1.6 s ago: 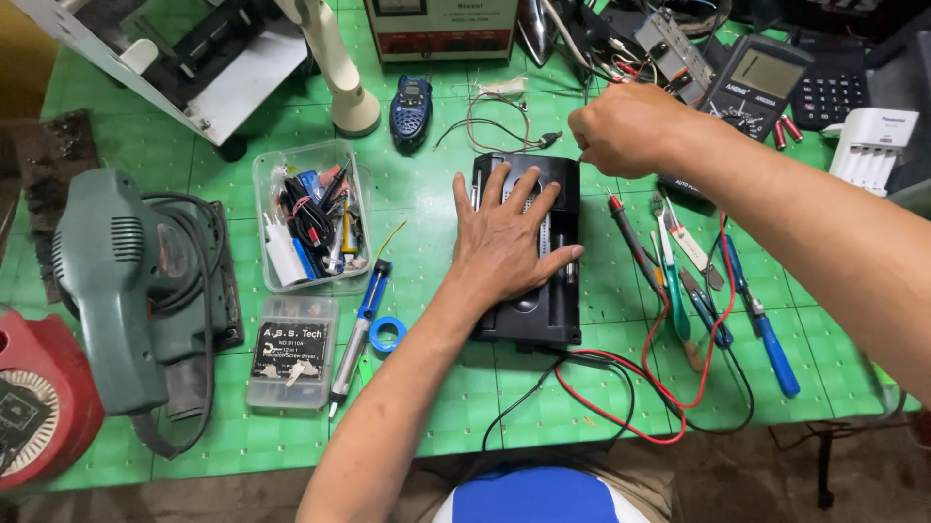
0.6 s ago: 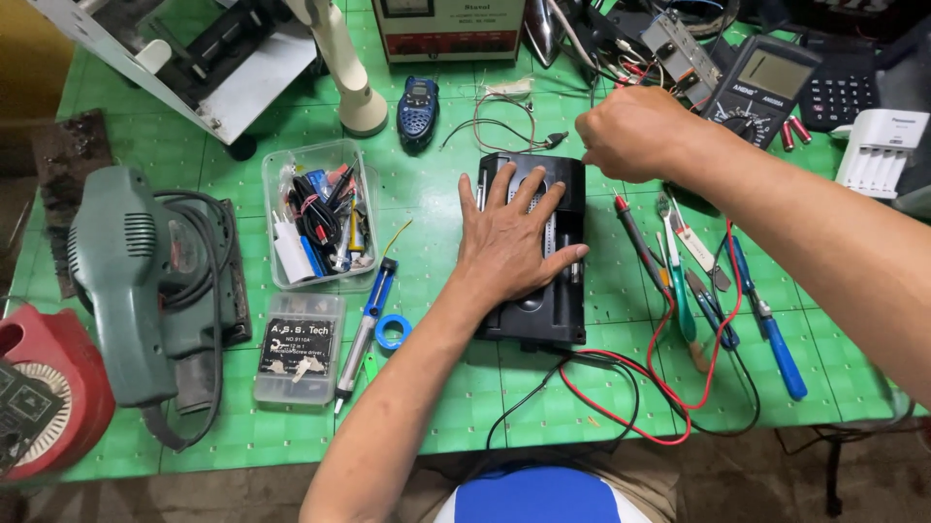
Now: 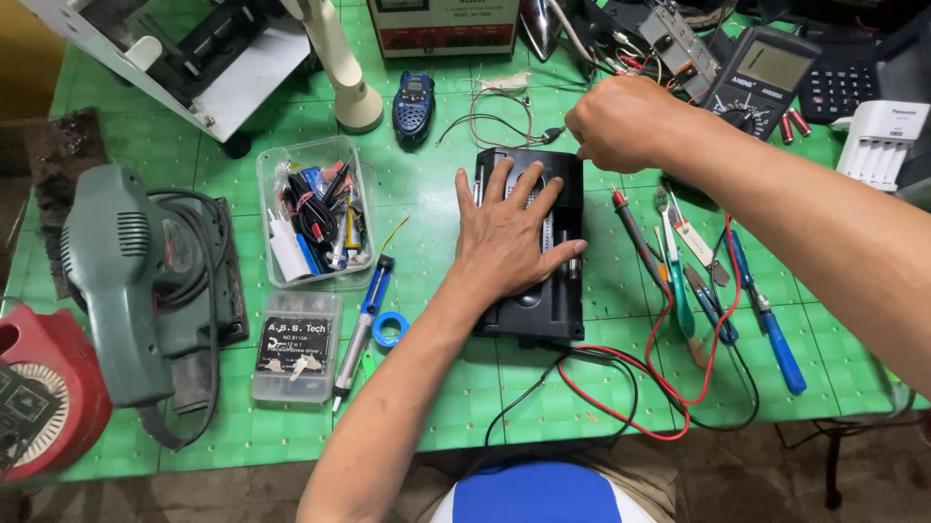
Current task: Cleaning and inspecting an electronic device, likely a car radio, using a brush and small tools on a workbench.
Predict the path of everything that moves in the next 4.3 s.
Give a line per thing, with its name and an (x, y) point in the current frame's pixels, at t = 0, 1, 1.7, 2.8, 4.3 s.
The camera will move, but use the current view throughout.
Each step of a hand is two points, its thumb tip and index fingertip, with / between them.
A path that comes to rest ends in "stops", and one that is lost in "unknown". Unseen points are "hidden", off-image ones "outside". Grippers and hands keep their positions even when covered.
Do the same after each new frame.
black portable radio: (528, 245) (533, 248) (532, 245) (530, 246) (533, 225)
left hand: (583, 243)/(558, 180) (520, 339)/(433, 289) (507, 330)/(437, 279) (510, 327)/(441, 279) (450, 221)/(419, 195)
right hand: (584, 153)/(591, 141) (577, 144)/(610, 144) (607, 149)/(608, 145) (580, 140)/(621, 142) (499, 275)/(495, 282)

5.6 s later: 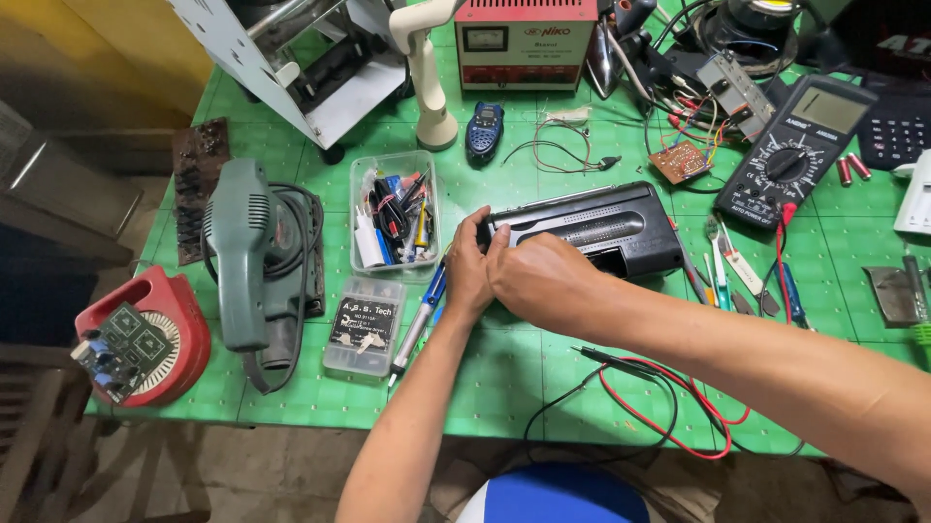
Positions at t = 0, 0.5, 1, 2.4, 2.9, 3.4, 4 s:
left hand: (506, 227)/(487, 209) (506, 226)/(488, 209) (506, 226)/(489, 209) (513, 270)/(486, 210) (518, 270)/(487, 209) (517, 273)/(488, 210) (509, 275)/(489, 205)
right hand: (514, 271)/(501, 230) (509, 285)/(513, 273) (515, 300)/(530, 293) (513, 282)/(508, 263) (510, 293)/(521, 285) (515, 289)/(515, 277) (507, 281)/(510, 283)

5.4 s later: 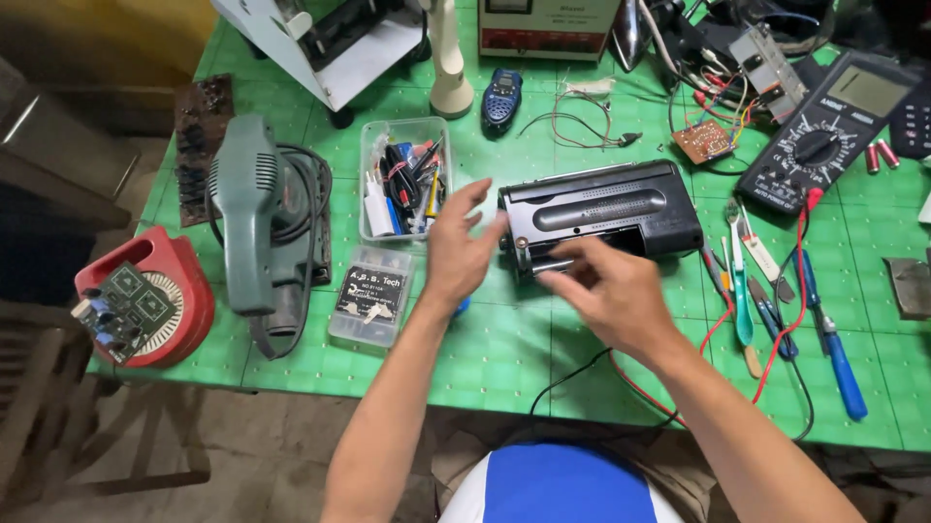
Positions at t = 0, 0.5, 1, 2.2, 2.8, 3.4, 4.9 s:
small dark precision screwdriver: (522, 254) (529, 252) (533, 253) (544, 250) (536, 251) (472, 234) (691, 284)
left hand: (507, 215)/(490, 181) (538, 251)/(526, 249) (538, 254)/(532, 251) (546, 261)/(544, 264) (538, 264)/(532, 266) (493, 241)/(493, 248) (558, 336)/(551, 340)
right hand: (546, 278)/(553, 254) (692, 228)/(702, 202) (690, 231)/(702, 200) (689, 232)/(701, 212) (686, 231)/(697, 206) (686, 229)/(696, 203) (700, 306)/(700, 296)

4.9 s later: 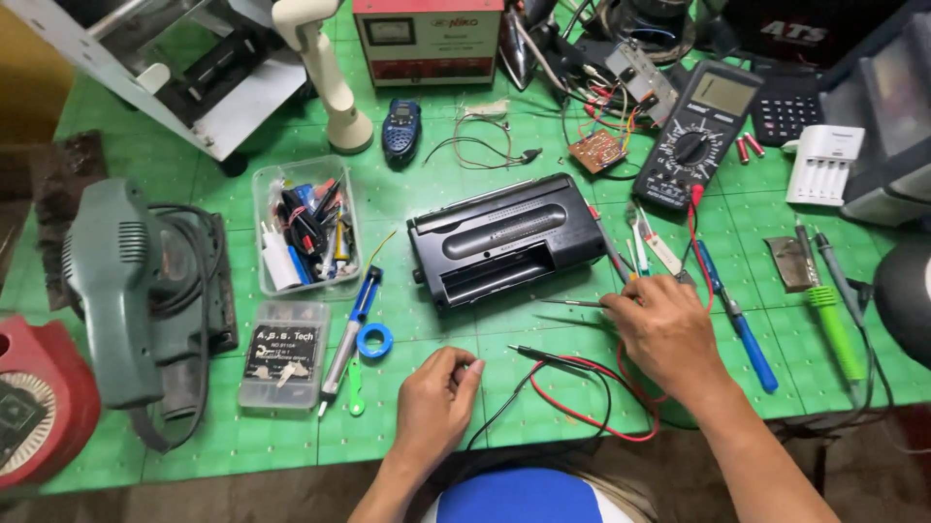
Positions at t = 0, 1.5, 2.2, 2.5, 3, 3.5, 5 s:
small dark precision screwdriver: (579, 304) (614, 289) stops
left hand: (479, 365)/(474, 370) (440, 230)/(396, 235) (456, 261)/(417, 244) (466, 290)/(405, 257) (501, 317)/(425, 299) (519, 315)/(443, 303) (456, 214)/(393, 145)
right hand: (611, 311)/(608, 302) (583, 236)/(583, 247) (595, 252)/(590, 247) (588, 244)/(585, 229) (536, 256)/(548, 233) (497, 262)/(548, 232) (572, 264)/(517, 208)

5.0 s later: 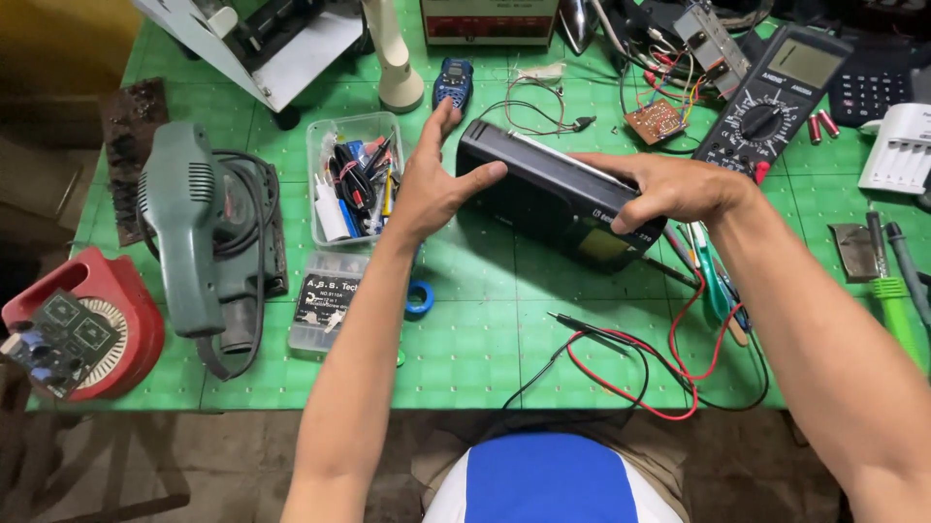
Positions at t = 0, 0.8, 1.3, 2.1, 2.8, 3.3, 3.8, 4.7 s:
black portable radio: (560, 196) (542, 195) (540, 197) (544, 196) (538, 189) stops
teal and white toothbrush: (704, 261) (704, 261) (704, 261) (704, 261) (705, 250) (707, 226) (676, 216) (580, 236)
left hand: (506, 170)/(446, 97) (495, 176)/(456, 158) (506, 178)/(464, 167) (495, 171)/(457, 169) (479, 152)/(459, 174) (462, 149)/(452, 174) (465, 147)/(456, 168) (461, 142)/(452, 166)
right hand: (620, 229)/(566, 170) (597, 205)/(584, 134) (588, 131)/(581, 131) (479, 211)/(532, 106) (718, 249)/(736, 249) (713, 248)/(726, 251) (701, 234)/(687, 216) (597, 252)/(585, 235)

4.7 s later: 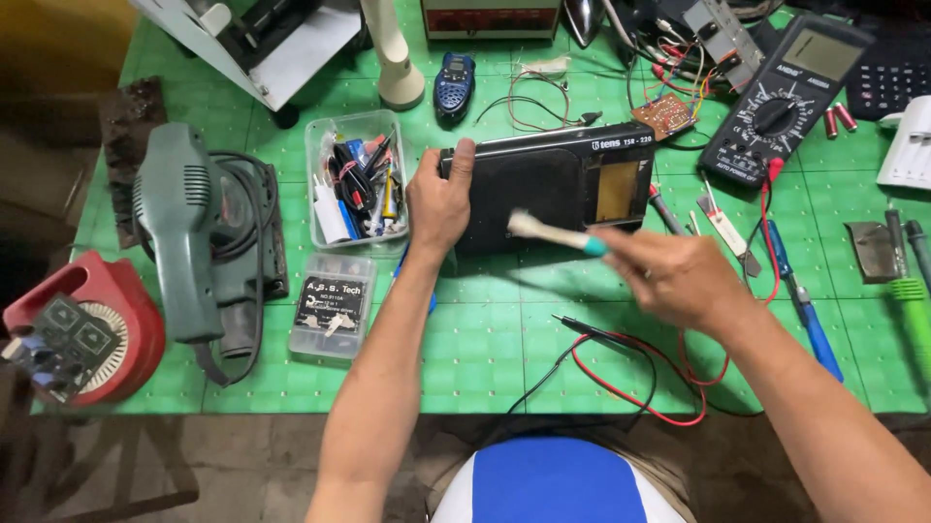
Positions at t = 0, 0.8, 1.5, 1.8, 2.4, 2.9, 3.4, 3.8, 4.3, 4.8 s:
teal and white toothbrush: (591, 244) (550, 260) (694, 255) (678, 244) (687, 239) (725, 251) (681, 241) (661, 219) (652, 216) (653, 214)
left hand: (466, 144)/(457, 167) (470, 144)/(458, 167) (468, 142)/(439, 147) (467, 143)/(440, 149) (467, 141)/(451, 173) (466, 142)/(451, 168) (467, 139)/(447, 179) (464, 135)/(453, 170) stops
right hand: (607, 257)/(594, 239) (568, 271)/(558, 255) (708, 267)/(693, 242) (697, 260)/(678, 237) (703, 253)/(688, 231) (741, 269)/(730, 239) (690, 255)/(675, 232) (636, 234)/(662, 177) (628, 230)/(649, 160) (631, 230)/(651, 164)

